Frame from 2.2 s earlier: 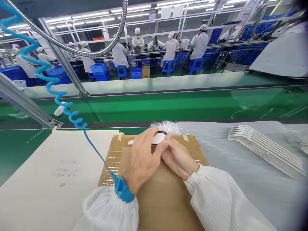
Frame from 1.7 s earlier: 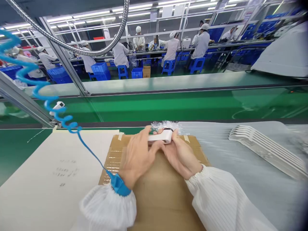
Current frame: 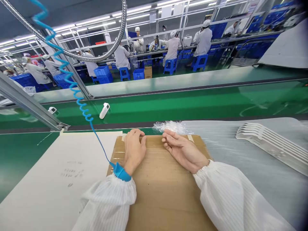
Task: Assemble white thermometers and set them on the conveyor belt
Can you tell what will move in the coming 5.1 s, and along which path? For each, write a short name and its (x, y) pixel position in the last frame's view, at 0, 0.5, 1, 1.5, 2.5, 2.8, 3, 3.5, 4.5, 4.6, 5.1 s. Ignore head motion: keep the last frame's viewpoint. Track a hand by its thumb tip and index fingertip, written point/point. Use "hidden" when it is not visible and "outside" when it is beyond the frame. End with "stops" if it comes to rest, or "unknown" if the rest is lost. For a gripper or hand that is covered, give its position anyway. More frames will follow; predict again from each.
right hand: (165, 137)/(165, 131) (164, 139)/(165, 131) (165, 141)/(166, 130) stops

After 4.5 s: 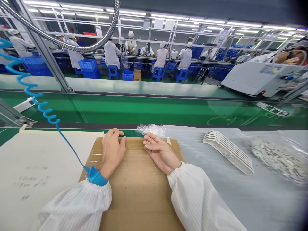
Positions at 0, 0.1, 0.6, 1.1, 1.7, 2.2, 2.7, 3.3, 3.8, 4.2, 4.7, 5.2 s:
left hand: (123, 136)/(124, 135) (123, 137)/(124, 135) (123, 137)/(124, 135) (123, 137)/(124, 135) (123, 137)/(124, 135) (123, 137)/(124, 135) (123, 137)/(124, 136) (123, 137)/(124, 136) (120, 138)/(124, 136) (119, 137)/(124, 135) (116, 141)/(124, 135) (119, 140)/(124, 135)

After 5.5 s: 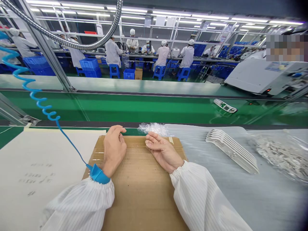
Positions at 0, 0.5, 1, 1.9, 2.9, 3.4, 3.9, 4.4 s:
left hand: (120, 136)/(126, 132) (122, 130)/(126, 128) (120, 133)/(125, 139) stops

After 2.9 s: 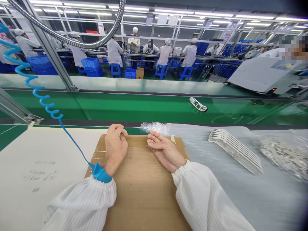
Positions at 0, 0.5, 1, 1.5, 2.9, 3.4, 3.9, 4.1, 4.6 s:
white thermometer body with circuit board: (198, 105) (198, 105) (198, 105) (198, 105) (198, 105) (163, 101) (140, 123) (147, 141) (138, 136)
left hand: (120, 137)/(127, 137) (119, 137)/(127, 137) (119, 137)/(126, 137) (119, 138)/(126, 137) (127, 132)/(127, 134) unknown
right hand: (149, 144)/(152, 133) (149, 145)/(152, 133) (149, 144)/(151, 133) (150, 144)/(151, 133) (152, 136)/(152, 126) (160, 107)/(161, 103) (145, 113)/(141, 114) (156, 125)/(150, 126) (151, 133)/(150, 133)

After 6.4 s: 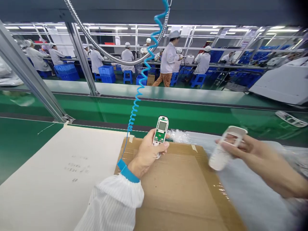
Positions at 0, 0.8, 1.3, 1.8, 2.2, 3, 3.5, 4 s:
white thermometer body with circuit board: (160, 135) (170, 128) (212, 143) (210, 141) (219, 139) (177, 126) (133, 108) (97, 106)
white thermometer front cover: (227, 148) (205, 134) (243, 138) (243, 136) (249, 133) (179, 124) (133, 108) (97, 105)
left hand: (173, 142)/(165, 135) (161, 134)/(160, 129) (178, 155)/(178, 145) (176, 148)/(171, 136) (179, 149)/(176, 138) (156, 132)/(152, 129) (127, 112)/(125, 113) (154, 141)/(156, 142)
right hand: (214, 140)/(213, 137) (179, 141)/(174, 133) (200, 134)/(184, 139) (183, 137)/(172, 139) (184, 138)/(173, 139) (180, 136)/(174, 135) (178, 140)/(172, 137) (174, 145)/(173, 140)

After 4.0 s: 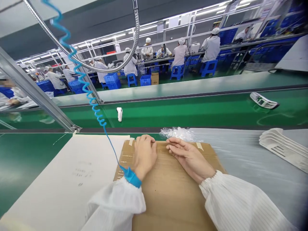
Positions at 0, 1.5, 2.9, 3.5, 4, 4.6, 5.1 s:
left hand: (153, 143)/(155, 143) (149, 143)/(153, 145) (150, 143)/(152, 145) (146, 145)/(152, 142) (144, 150)/(153, 142) (145, 148)/(153, 143) (145, 146)/(153, 143)

